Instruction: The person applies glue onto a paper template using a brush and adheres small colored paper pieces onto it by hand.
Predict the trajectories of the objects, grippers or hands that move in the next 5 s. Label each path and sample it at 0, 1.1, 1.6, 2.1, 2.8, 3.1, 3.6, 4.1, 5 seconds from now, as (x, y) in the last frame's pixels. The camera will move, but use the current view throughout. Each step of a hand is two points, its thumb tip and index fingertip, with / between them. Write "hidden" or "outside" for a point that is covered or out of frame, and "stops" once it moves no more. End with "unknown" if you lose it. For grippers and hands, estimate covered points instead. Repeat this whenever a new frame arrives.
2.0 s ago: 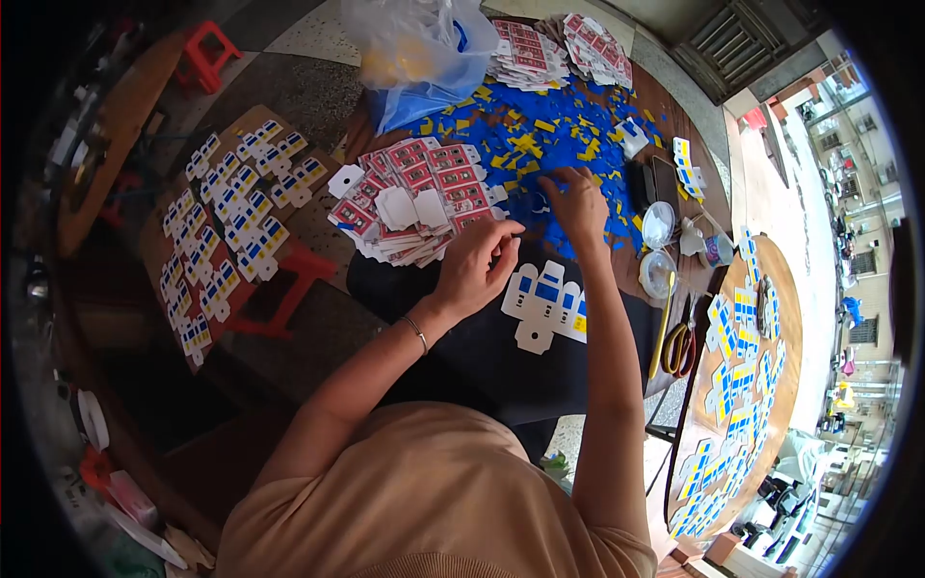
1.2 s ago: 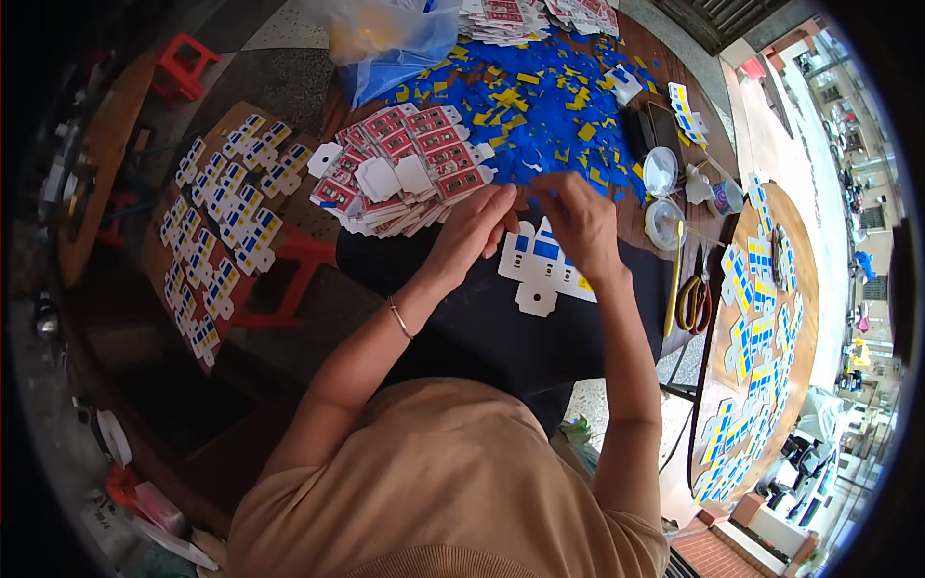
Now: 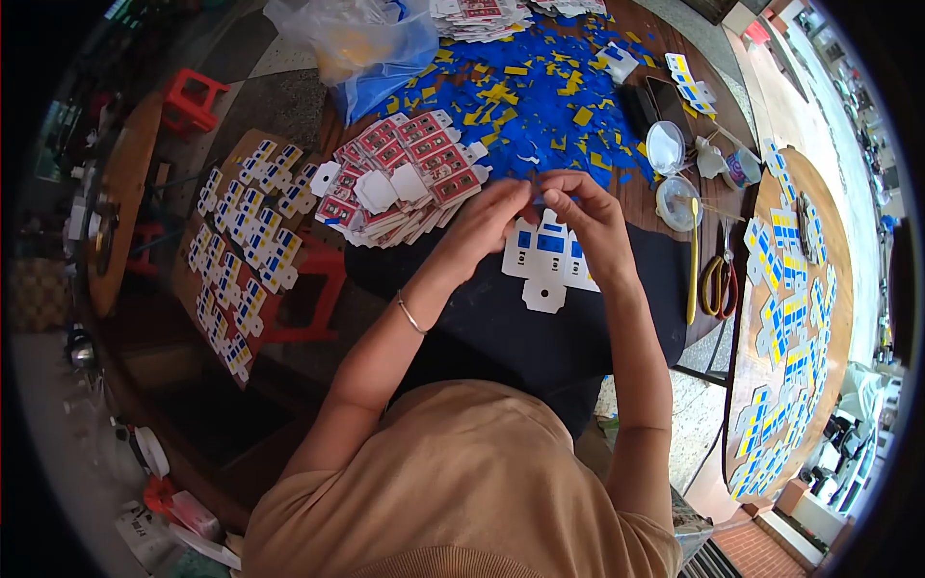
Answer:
small blue paper piece: (536, 199) (566, 244) (582, 256) (578, 271) stops
left hand: (525, 192)/(530, 194) (565, 253)/(565, 250) (555, 270)/(568, 261) (552, 296)/(575, 284) (551, 294)/(575, 278) (553, 294)/(575, 279) (554, 294)/(575, 279) (556, 297)/(577, 282) (559, 307)/(578, 295)
right hand: (549, 192)/(544, 188) (578, 243)/(579, 241) (589, 249)/(589, 247) (585, 267)/(587, 261) (581, 266)/(584, 260) (580, 263)/(583, 258) (625, 204)/(623, 204) (617, 191)/(617, 188) (579, 151)/(581, 138)

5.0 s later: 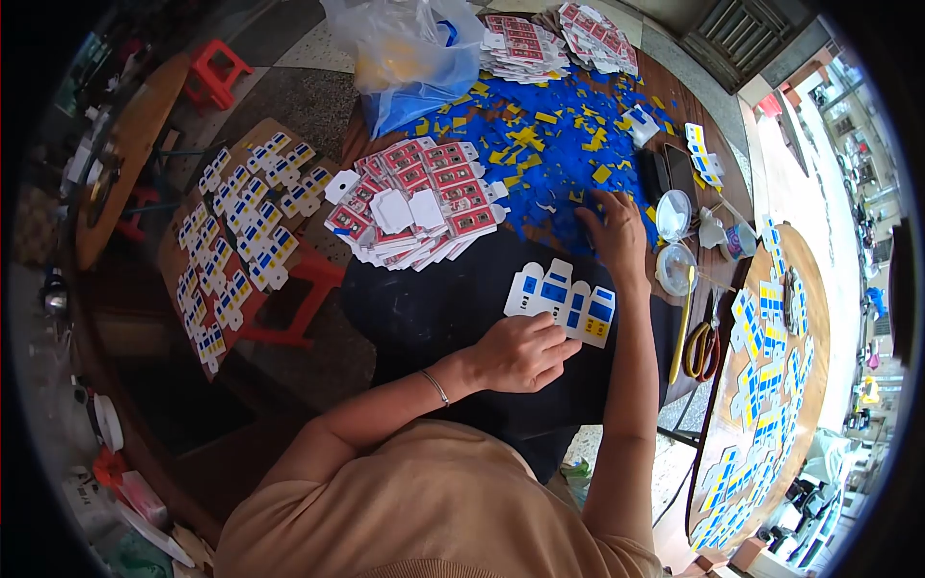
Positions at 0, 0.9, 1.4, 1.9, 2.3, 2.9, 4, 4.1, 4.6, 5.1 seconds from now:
small blue paper piece: (574, 318) (574, 318) (574, 318) (574, 318) (574, 318) (572, 320) (643, 378) (655, 373) (640, 386) (627, 384)
small blue paper piece: hidden hidden (562, 239) (568, 239) (574, 265) hidden (523, 400) (504, 375) (471, 327) (461, 338)
left hand: (556, 355)/(577, 346) (529, 285)/(546, 276) (543, 235)/(543, 245) (555, 243)/(548, 244) (563, 266)/(556, 267) (557, 256)/(552, 254) (517, 367)/(514, 365) (496, 343)/(488, 341) (455, 294)/(455, 285) (443, 296)/(442, 292)
right hand: (595, 208)/(598, 195) (595, 182)/(598, 167) (566, 244)/(566, 222) (590, 277)/(595, 269) (578, 326)/(585, 315) (573, 330)/(578, 318) (627, 399)/(641, 385) (647, 396)/(655, 385) (644, 398)/(648, 390) (665, 403)/(669, 396)

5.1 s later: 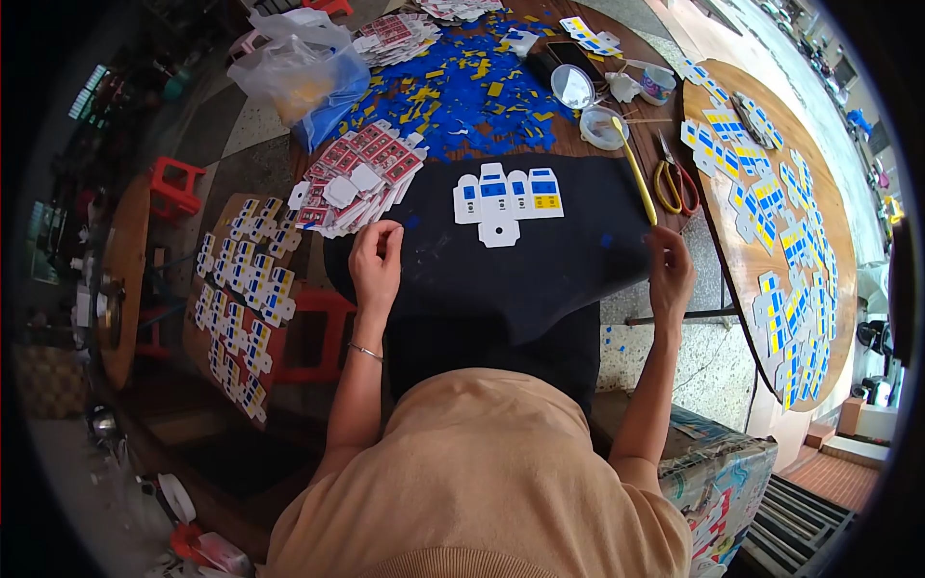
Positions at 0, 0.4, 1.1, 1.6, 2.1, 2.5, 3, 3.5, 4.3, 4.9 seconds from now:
small blue paper piece: (410, 223) (410, 223) (410, 223) (410, 223) (393, 257) hidden hidden hidden hidden hidden
left hand: (395, 228)/(395, 227) (67, 326)/(118, 257) (156, 541)/(178, 533) (170, 520)/(199, 512) (179, 565)/(201, 561) (172, 577)/(188, 577) (328, 80)/(345, 76) (409, 92)/(419, 91) (435, 100)/(439, 97) (438, 100)/(440, 97)
right hand: (651, 239)/(652, 231) (398, 326)/(383, 350) (397, 240)/(396, 206) (437, 298)/(420, 273) (422, 290)/(414, 270) (464, 159)/(458, 150) (488, 97)/(489, 96) (466, 85)/(483, 62) (466, 88)/(482, 55) (453, 50)/(453, 48)

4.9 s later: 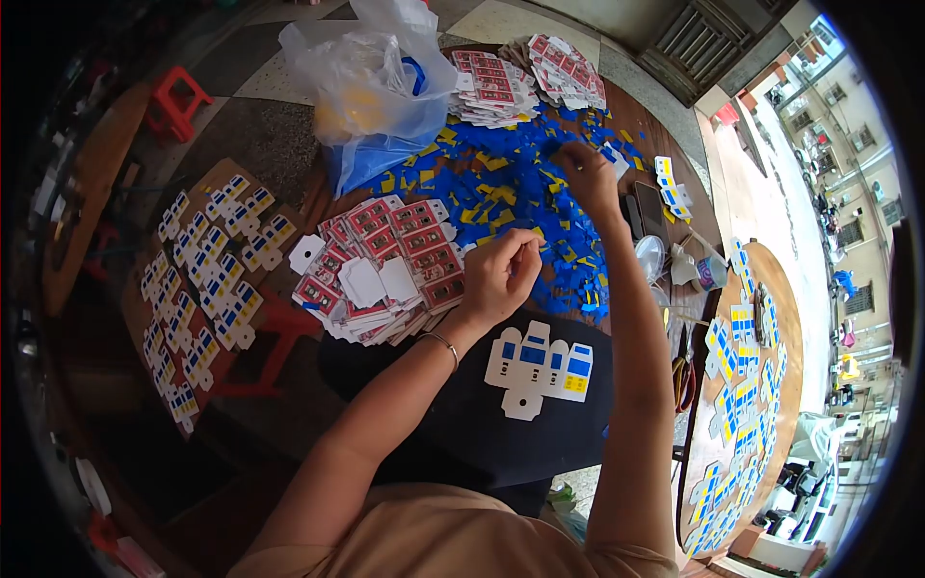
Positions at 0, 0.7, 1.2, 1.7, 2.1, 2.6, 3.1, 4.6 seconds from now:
small yellow paper piece: hidden hidden hidden hidden hidden (568, 272) (585, 314) (558, 380)
left hand: (535, 245)/(539, 241) (487, 207)/(498, 210) (499, 211)/(507, 215) (513, 217)/(518, 222) (547, 245)/(544, 255) (562, 271)/(556, 276) (566, 311)/(564, 305) (525, 400)/(553, 385)
right hand: (558, 157)/(557, 153) (560, 208)/(565, 191) (530, 249)/(529, 240) (542, 237)/(540, 229) (568, 262)/(569, 254) (583, 272)/(584, 259) (592, 313)/(593, 307) (561, 378)/(562, 372)

